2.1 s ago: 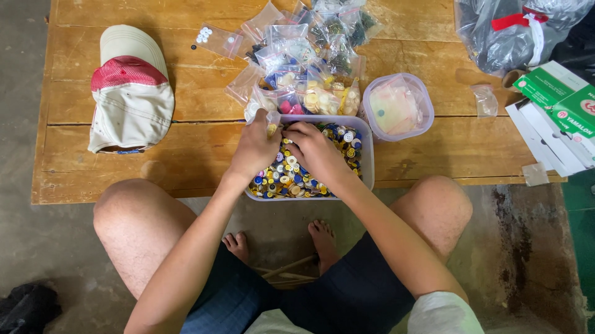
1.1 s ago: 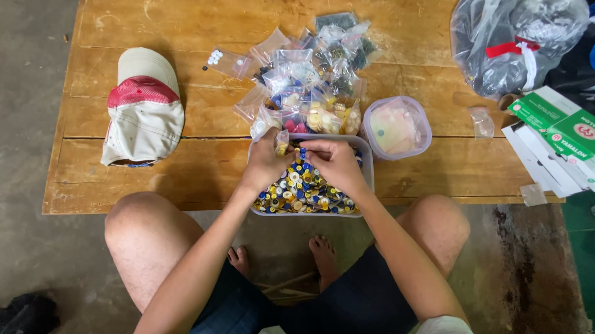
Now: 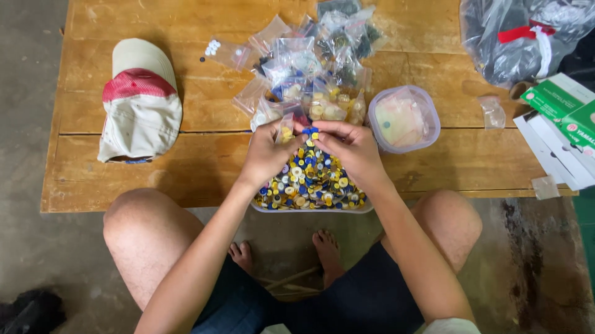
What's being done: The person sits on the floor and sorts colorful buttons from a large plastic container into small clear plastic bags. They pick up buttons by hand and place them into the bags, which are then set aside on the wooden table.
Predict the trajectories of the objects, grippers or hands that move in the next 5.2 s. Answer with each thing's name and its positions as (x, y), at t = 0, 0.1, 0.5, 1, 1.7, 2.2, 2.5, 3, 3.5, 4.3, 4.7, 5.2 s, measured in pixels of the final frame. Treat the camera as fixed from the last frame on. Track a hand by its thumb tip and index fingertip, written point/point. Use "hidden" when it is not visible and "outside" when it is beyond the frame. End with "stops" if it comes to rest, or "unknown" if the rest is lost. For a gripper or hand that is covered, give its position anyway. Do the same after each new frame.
small clear zip bag of yellow buttons: (286, 129) (287, 130) (288, 130) (295, 131) (293, 142) (295, 142) (292, 138) (297, 136) (274, 123) (291, 126) (293, 131) (298, 137)
small blue button: (312, 131) (313, 131) (324, 122) (321, 120) hidden hidden hidden hidden hidden hidden hidden hidden
left hand: (303, 137)/(305, 127) (305, 136)/(306, 128) (312, 132)/(310, 121) (315, 126)/(318, 114) (316, 147)/(314, 139) (321, 149)/(312, 149) (328, 137)/(318, 146) (324, 141)/(316, 146) (294, 125)/(283, 113) (311, 127)/(298, 117) (314, 142)/(301, 126) (323, 152)/(311, 131)
right hand: (319, 139)/(313, 122) (317, 139)/(314, 122) (323, 130)/(324, 116) (319, 127)/(321, 115) (317, 141)/(319, 116) (325, 125)/(318, 106) (312, 134)/(298, 122) (313, 138)/(296, 126) (320, 154)/(316, 151) (310, 162)/(310, 158) (320, 138)/(314, 130) (313, 135)/(305, 129)

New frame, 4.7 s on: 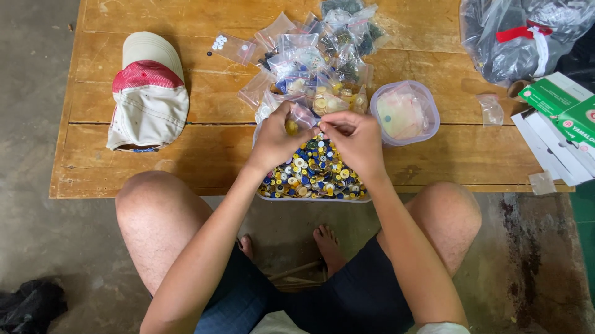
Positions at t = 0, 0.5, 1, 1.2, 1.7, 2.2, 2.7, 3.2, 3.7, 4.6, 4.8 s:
small clear zip bag of yellow buttons: (298, 119) (304, 125) (294, 113) (293, 112) (297, 117) (300, 120) (299, 122) (295, 121) (296, 122) (300, 126) (305, 129)
left hand: (319, 129)/(306, 115) (327, 140)/(316, 120) (314, 118)/(308, 119) (311, 117)/(305, 117) (317, 123)/(304, 120) (309, 130)/(295, 116) (312, 130)/(302, 115) (307, 126)/(297, 122) (312, 127)/(300, 119) (301, 148)/(297, 122) (302, 149)/(299, 125)
right hand: (325, 126)/(319, 118) (318, 121)/(311, 115) (314, 162)/(311, 153) (315, 163)/(312, 152) (313, 154)/(310, 151) (316, 149)/(313, 144) (309, 157)/(307, 152) (314, 158)/(311, 153) stops

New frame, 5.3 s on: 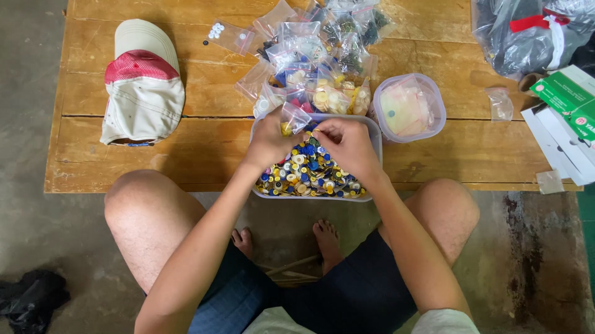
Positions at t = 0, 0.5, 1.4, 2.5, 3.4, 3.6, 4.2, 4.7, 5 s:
small clear zip bag of yellow buttons: (293, 119) (287, 113) (306, 129) (286, 108) (279, 109) (273, 102) (285, 106) (302, 131) (302, 131)
small yellow button: (309, 134) (313, 127) (316, 121) hidden hidden hidden hidden hidden hidden
left hand: (306, 135)/(297, 120) (309, 124)/(302, 114) (312, 141)/(306, 119) (297, 114)/(298, 118) (284, 92)/(289, 97) (277, 88)/(283, 92) (300, 102)/(293, 101) (304, 156)/(295, 130) (298, 150)/(295, 130)
right hand: (316, 133)/(314, 129) (314, 126)/(315, 120) (318, 127)/(316, 118) (330, 129)/(324, 126) (329, 130)/(327, 127) (311, 139)/(315, 128) (316, 138)/(303, 130) (319, 141)/(318, 138) (314, 152)/(311, 143)

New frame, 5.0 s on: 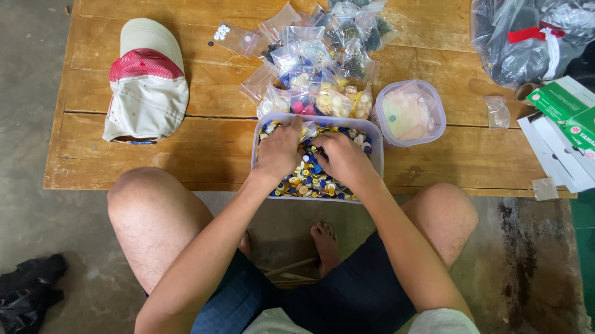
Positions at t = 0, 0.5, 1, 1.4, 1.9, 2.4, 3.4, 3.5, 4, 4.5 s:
small clear zip bag of yellow buttons: (306, 133) (303, 131) (294, 121) (295, 119) (296, 121) (300, 125) (306, 129) (305, 132) (285, 115) (296, 130)
small yellow button: hidden hidden (315, 135) (318, 128) (315, 129) (316, 127) (319, 120) (314, 127) hidden hidden
left hand: (301, 152)/(299, 132) (302, 152)/(297, 133) (306, 136)/(309, 129) (314, 136)/(314, 125) (310, 133)/(309, 127) (316, 129)/(316, 120) (323, 132)/(316, 127) (321, 139)/(311, 130) (306, 125)/(293, 118) (297, 146)/(291, 130)
right hand: (317, 154)/(314, 145) (314, 154)/(311, 148) (316, 140)/(311, 132) (318, 137)/(315, 128) (314, 135)/(311, 130) (321, 134)/(314, 128) (328, 120)/(319, 117) (322, 127)/(313, 123) (324, 136)/(317, 134) (314, 152)/(314, 144)

